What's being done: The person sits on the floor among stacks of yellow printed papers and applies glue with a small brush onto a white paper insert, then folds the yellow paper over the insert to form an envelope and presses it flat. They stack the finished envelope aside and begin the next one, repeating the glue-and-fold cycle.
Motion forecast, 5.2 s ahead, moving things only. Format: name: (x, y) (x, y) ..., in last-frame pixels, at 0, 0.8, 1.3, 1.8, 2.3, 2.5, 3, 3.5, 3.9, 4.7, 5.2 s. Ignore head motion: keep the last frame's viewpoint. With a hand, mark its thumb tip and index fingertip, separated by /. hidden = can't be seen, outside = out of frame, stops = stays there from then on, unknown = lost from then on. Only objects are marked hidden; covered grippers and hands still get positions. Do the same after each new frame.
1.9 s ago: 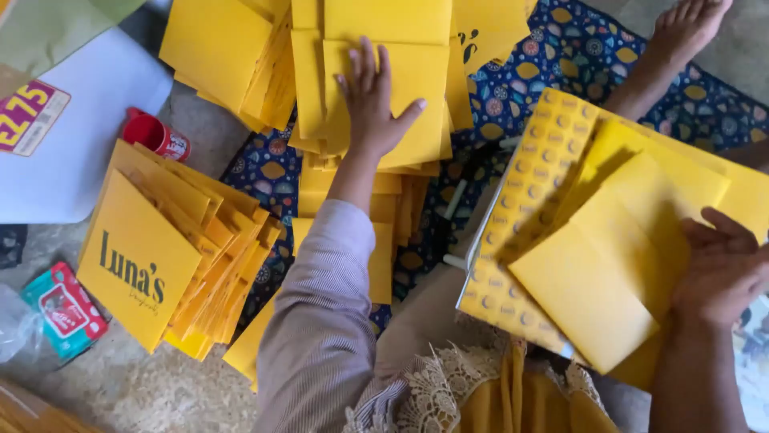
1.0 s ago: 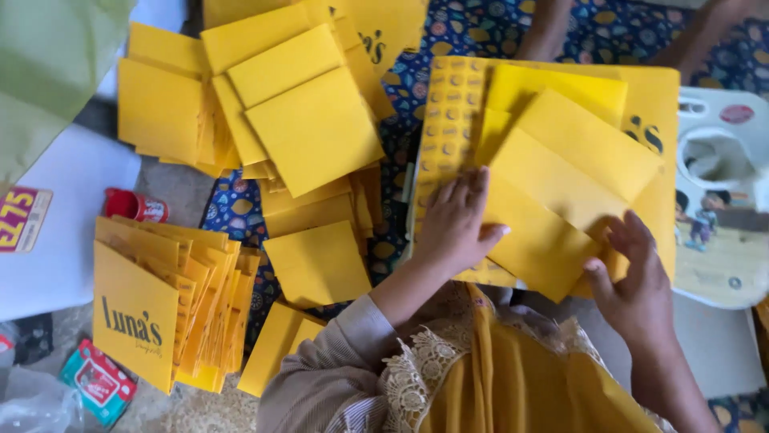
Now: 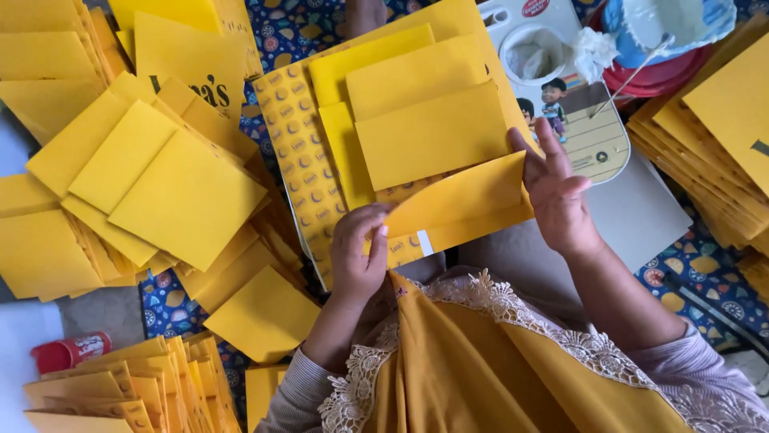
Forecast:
yellow paper wrapper with white inner flaps: (439, 150) (424, 166) (409, 193) (398, 187) (413, 180) (419, 170) (425, 168) (418, 167) (415, 168) stops
grey cardboard insert: (637, 216) (637, 216) (637, 216) (637, 216) (637, 216) (637, 216) (637, 216) (648, 213) (631, 213) (412, 168) (407, 167)
left hand: (383, 227)/(386, 217) (424, 257)/(445, 226) (401, 276)/(331, 233) (378, 265)/(321, 230) (406, 219)/(385, 179) (414, 217)/(387, 172) (401, 210)/(377, 168) (400, 216)/(381, 168) (397, 212)/(380, 170) (358, 205)/(345, 168) (381, 210)/(368, 183)
right hand: (594, 185)/(539, 118) (475, 88)/(444, 36) (411, 135)/(418, 61) (443, 151)/(420, 54) (429, 165)/(409, 80) (470, 144)/(450, 53) (476, 198)/(495, 126) (582, 245)/(597, 219) (599, 240)/(594, 225) (426, 228)/(419, 212) (466, 168)/(466, 144)

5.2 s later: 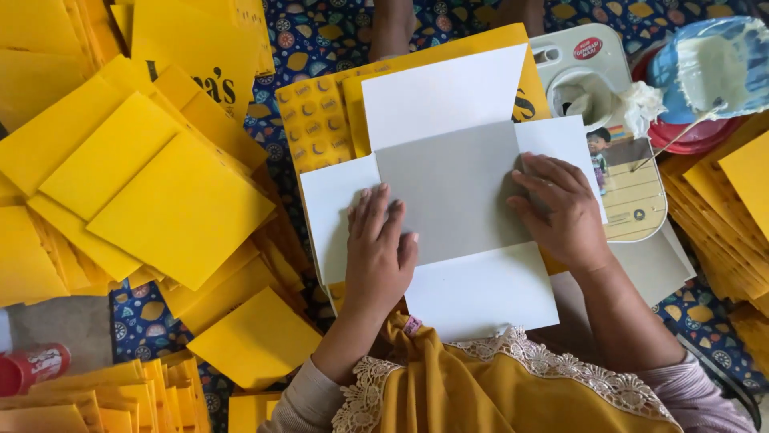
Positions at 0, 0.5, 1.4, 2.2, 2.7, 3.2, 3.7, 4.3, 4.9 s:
grey cardboard insert: (454, 192) (462, 188) (461, 192) (461, 189) (457, 187) (454, 188) (467, 191) stops
small glue brush: (679, 136) (679, 136) (679, 136) (679, 136) (679, 136) (679, 136) (679, 136) (754, 107) (730, 77)
left hand: (417, 233)/(405, 202) (420, 233)/(405, 201) (416, 234)/(401, 199) (417, 233)/(401, 198) (413, 234)/(423, 203) (466, 233)/(452, 223) (487, 247)/(488, 204) (483, 254)/(485, 211) (482, 258)/(486, 213)
right hand: (513, 197)/(515, 171) (516, 198)/(518, 174) (512, 198)/(515, 173) (512, 197)/(516, 174) (510, 197)/(499, 184) (506, 201)/(493, 188) (643, 170)/(645, 166) (749, 122)/(750, 122) (766, 69)/(762, 65)

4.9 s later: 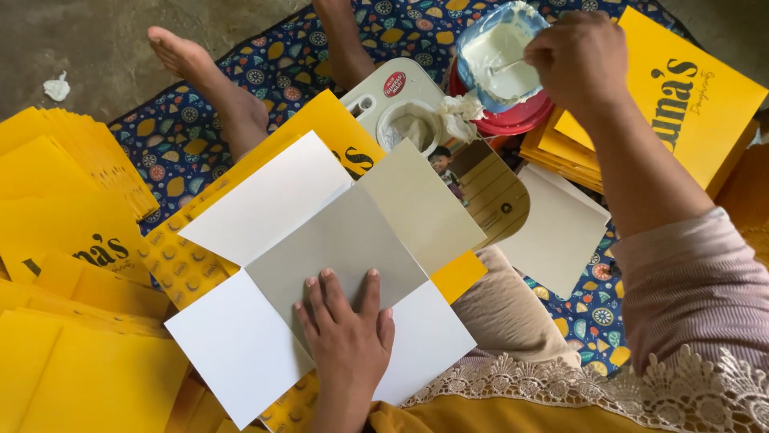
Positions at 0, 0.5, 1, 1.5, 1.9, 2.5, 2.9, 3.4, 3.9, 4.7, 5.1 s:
small glue brush: (517, 63) (506, 76) (402, 199) (391, 220) (358, 233) (367, 202) (371, 204) (393, 258) (330, 249) (313, 251) (298, 268)
left hand: (387, 311)/(370, 271) (388, 309)/(370, 269) (388, 303)/(357, 262) (336, 299)/(329, 278) (337, 300)/(322, 280) (340, 300)/(322, 282) (345, 297)/(299, 270) (345, 297)/(282, 268) (339, 303)/(272, 267) (335, 313)/(271, 266) (339, 309)/(265, 273)
right hand: (538, 47)/(533, 46) (531, 63)/(527, 59) (423, 185)/(418, 181) (399, 206)/(403, 209) (364, 226)/(364, 228) (378, 198)/(376, 203) (378, 196)/(378, 199) (399, 250)/(397, 250) (337, 248)/(343, 247) (315, 246)/(324, 251) (303, 274)/(299, 270)

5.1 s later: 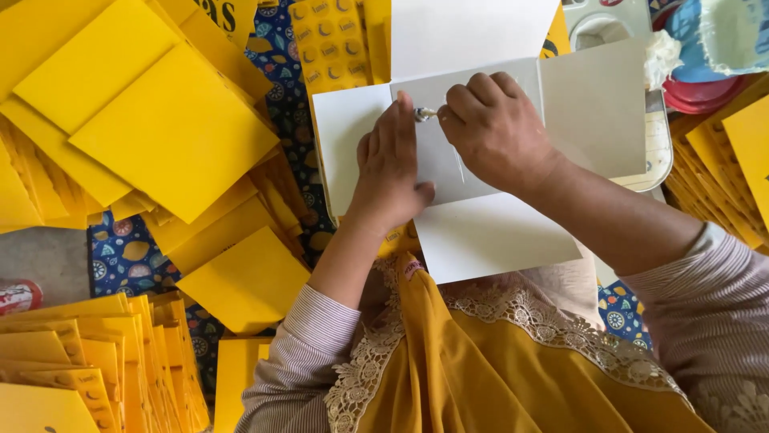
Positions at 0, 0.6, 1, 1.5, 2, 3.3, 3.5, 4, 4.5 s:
small glue brush: (434, 114) (448, 179) (487, 78) (535, 89) (536, 89) (530, 180) (554, 178) (498, 177) (438, 170)
left hand: (427, 184)/(403, 99) (436, 191)/(402, 92) (433, 198)/(404, 97) (430, 197)/(404, 95) (428, 194)/(404, 96) (433, 196)/(402, 95) (427, 191)/(406, 102) (429, 200)/(398, 105) (431, 206)/(400, 109)
right hand: (449, 117)/(448, 111) (458, 166)/(473, 183) (518, 66)/(516, 69) (559, 78)/(559, 79) (561, 93)/(558, 78) (543, 178)/(561, 184) (588, 179)/(578, 169) (520, 165)/(524, 164) (454, 146)/(474, 167)

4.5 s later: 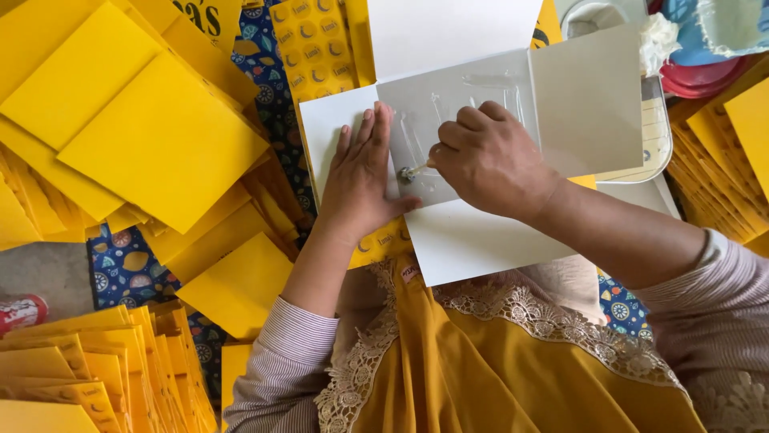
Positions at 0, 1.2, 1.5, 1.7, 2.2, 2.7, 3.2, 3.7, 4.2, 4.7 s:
small glue brush: (421, 168) (446, 98) (408, 114) (447, 92) (433, 109) (438, 100) (728, 93) (725, 64) (684, 78) (680, 90)
left hand: (418, 205)/(381, 107) (421, 209)/(377, 119) (422, 206)/(379, 119) (421, 208)/(377, 117) (420, 208)/(379, 114) (417, 203)/(376, 117) (419, 198)/(375, 120) (413, 199)/(373, 120) (418, 199)/(376, 119) (412, 205)/(369, 117)
right hand: (436, 143)/(457, 165) (466, 85)/(474, 88) (430, 110)/(430, 105) (469, 91)/(464, 86) (442, 119)/(457, 116) (459, 102)/(460, 100) (711, 125)/(752, 107) (698, 100)/(727, 83) (660, 103)/(700, 98) (580, 138)/(579, 132)

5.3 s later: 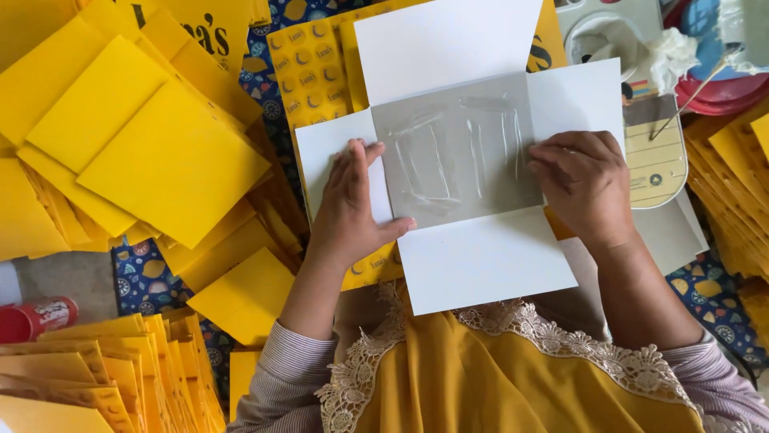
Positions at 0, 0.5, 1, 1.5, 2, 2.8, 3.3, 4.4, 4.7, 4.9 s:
grey cardboard insert: (457, 154) (455, 150) (444, 158) (456, 160) (453, 148) (455, 158) (445, 158) (444, 160) stops
left hand: (412, 218)/(359, 138) (410, 216)/(358, 145) (411, 219)/(365, 142) (409, 223)/(409, 155) (391, 190)/(443, 131) (403, 217)/(445, 136) (405, 219)/(439, 144) (302, 198)/(295, 160) (322, 183)/(279, 138) (281, 164)/(266, 124)
right hand: (535, 160)/(535, 151) (615, 131)/(616, 116) (499, 152)/(485, 96) (563, 155)/(569, 65) (563, 176)/(592, 82) (651, 134)/(589, 93) (458, 174)/(466, 103) (445, 191)/(450, 120) (447, 192)/(452, 121) (447, 195)/(459, 115)

